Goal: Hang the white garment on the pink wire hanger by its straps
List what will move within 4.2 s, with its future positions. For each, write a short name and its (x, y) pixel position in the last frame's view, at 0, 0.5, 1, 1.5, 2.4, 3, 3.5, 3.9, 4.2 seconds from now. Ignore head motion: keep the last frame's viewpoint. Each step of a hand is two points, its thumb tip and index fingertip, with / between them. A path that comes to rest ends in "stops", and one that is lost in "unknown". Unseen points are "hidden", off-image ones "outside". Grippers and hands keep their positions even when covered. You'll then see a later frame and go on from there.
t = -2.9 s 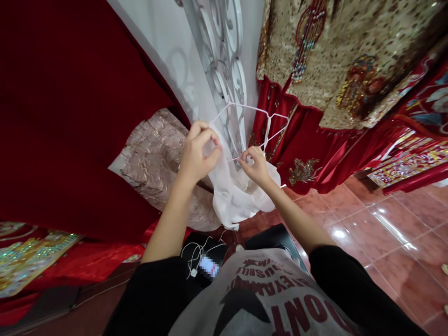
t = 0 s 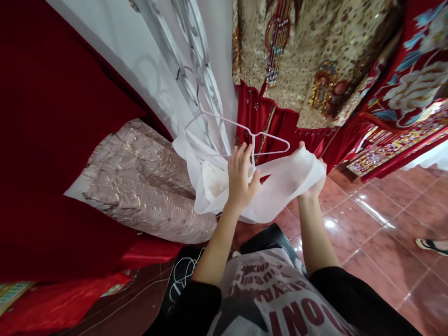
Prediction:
white strappy garment: (258, 194) (225, 181) (226, 179) (223, 182) (221, 189) (226, 190) (217, 196) (219, 199) (223, 196)
pink wire hanger: (224, 136) (219, 136) (217, 135) (216, 136) (211, 135) (212, 138) (210, 139) (199, 138) (197, 141)
right hand: (318, 155)/(293, 151) (285, 116)/(283, 119) (280, 121)/(288, 117) (288, 120)/(289, 105) (247, 134)/(251, 130) (250, 130)/(243, 133) (254, 127)/(246, 129) (240, 142)/(238, 142) (238, 145)/(246, 140)

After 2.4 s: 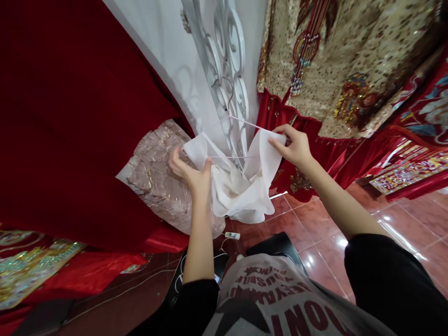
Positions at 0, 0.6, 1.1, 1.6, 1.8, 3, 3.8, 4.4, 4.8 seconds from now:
white strappy garment: (239, 189) (243, 191) (236, 195) (236, 199) (240, 196) (257, 208) (230, 203) (234, 207) (241, 202)
pink wire hanger: (234, 139) (235, 141) (233, 143) (222, 141) (221, 143) (235, 144) (236, 142) stops
right hand: (270, 141)/(273, 137) (272, 137)/(265, 140) (276, 134)/(267, 136) (261, 148)/(259, 147) (259, 150)/(267, 145) (280, 164)/(279, 145) (241, 160)/(245, 147) (245, 160)/(248, 152) (255, 160)/(260, 153)

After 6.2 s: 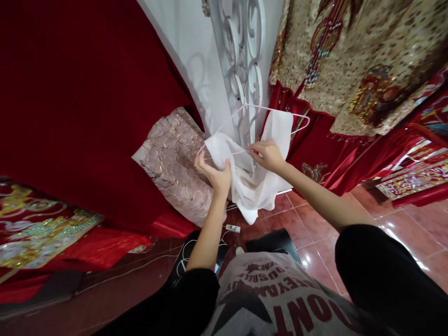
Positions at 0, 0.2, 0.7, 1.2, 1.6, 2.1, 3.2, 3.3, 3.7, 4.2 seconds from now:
white strappy garment: (253, 187) (252, 186) (252, 187) (249, 185) (243, 194) (250, 190) (256, 188) (257, 187) (262, 191) (241, 200)
pink wire hanger: (252, 130) (252, 129) (252, 129) (256, 125) (250, 129) (244, 130) (242, 132) (242, 132) (245, 132) hidden
left hand: (229, 160)/(204, 148) (231, 159)/(220, 154) (220, 153)/(219, 145) (186, 135)/(192, 133) (187, 148)/(200, 149) (201, 149)/(205, 163) (198, 148)/(202, 165) (197, 149)/(200, 165) (204, 157)/(210, 161) (193, 175)/(186, 167)
right hand: (248, 152)/(247, 153) (248, 152)/(248, 155) (247, 153)/(247, 157) (248, 152)/(248, 155) (240, 153)/(242, 157) (269, 130)/(277, 116) (285, 123)/(290, 131) (290, 121)/(296, 128) (297, 136)/(308, 142) unknown

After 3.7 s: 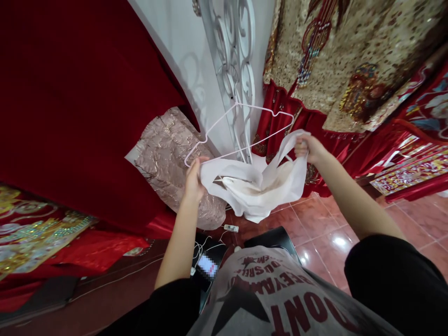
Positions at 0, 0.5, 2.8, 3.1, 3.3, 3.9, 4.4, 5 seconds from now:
white strappy garment: (258, 189) (237, 199) (257, 180) (247, 179) (246, 180) (241, 188) (243, 194) (238, 194)
left hand: (198, 156)/(204, 161) (188, 175)/(181, 167) (214, 141)/(216, 139) (214, 142)/(215, 133) (211, 144)/(206, 130) (227, 167)/(204, 163) (195, 136)/(186, 131) (167, 150)/(183, 168)

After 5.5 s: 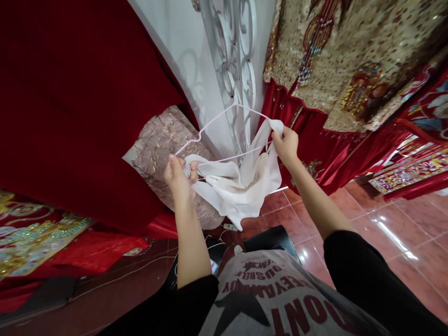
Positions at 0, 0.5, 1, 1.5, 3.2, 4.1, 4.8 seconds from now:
white strappy garment: (244, 189) (252, 186) (244, 199) (237, 194) (264, 174) (244, 182) (249, 187)
pink wire hanger: (232, 136) (237, 133) (244, 132) (251, 131) (247, 126) (242, 128) (242, 131)
left hand: (169, 148)/(181, 168) (172, 146)/(181, 168) (192, 153)/(197, 168) (187, 144)/(178, 134) (213, 141)/(214, 137) (212, 158)/(193, 138) (218, 163)/(218, 167)
right hand: (274, 132)/(277, 140) (307, 110)/(303, 116) (242, 153)/(240, 155) (243, 153)/(244, 156) (291, 106)/(302, 103) (250, 130)/(251, 129) (240, 157)/(237, 158)

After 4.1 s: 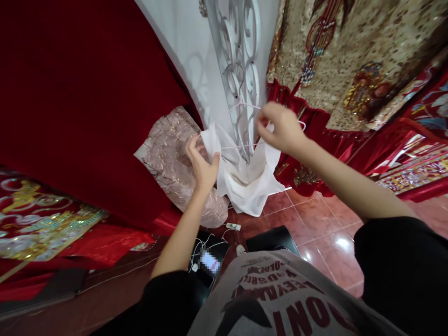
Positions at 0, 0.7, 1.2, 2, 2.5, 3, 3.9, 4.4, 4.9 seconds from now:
white strappy garment: (246, 179) (251, 184) (239, 191) (243, 185) (254, 181) (251, 193) (236, 191) (248, 189) (260, 171)
pink wire hanger: (245, 127) (245, 129) (240, 134) (231, 136) (234, 135) (251, 131) (250, 129) (253, 125) (249, 128)
left hand: (216, 155)/(198, 136) (221, 161)/(221, 165) (181, 156)/(193, 150) (180, 157)/(200, 164) (185, 155)/(200, 163) (204, 153)/(213, 160) (221, 131)/(219, 128) (222, 142)/(211, 143) (213, 144)/(204, 143)
right hand: (252, 128)/(253, 127) (243, 155)/(240, 156) (240, 157)/(239, 159) (269, 136)/(270, 142) (299, 110)/(300, 110) (271, 156)/(271, 140) (244, 153)/(245, 156) (275, 155)/(279, 155) (299, 104)/(297, 112)

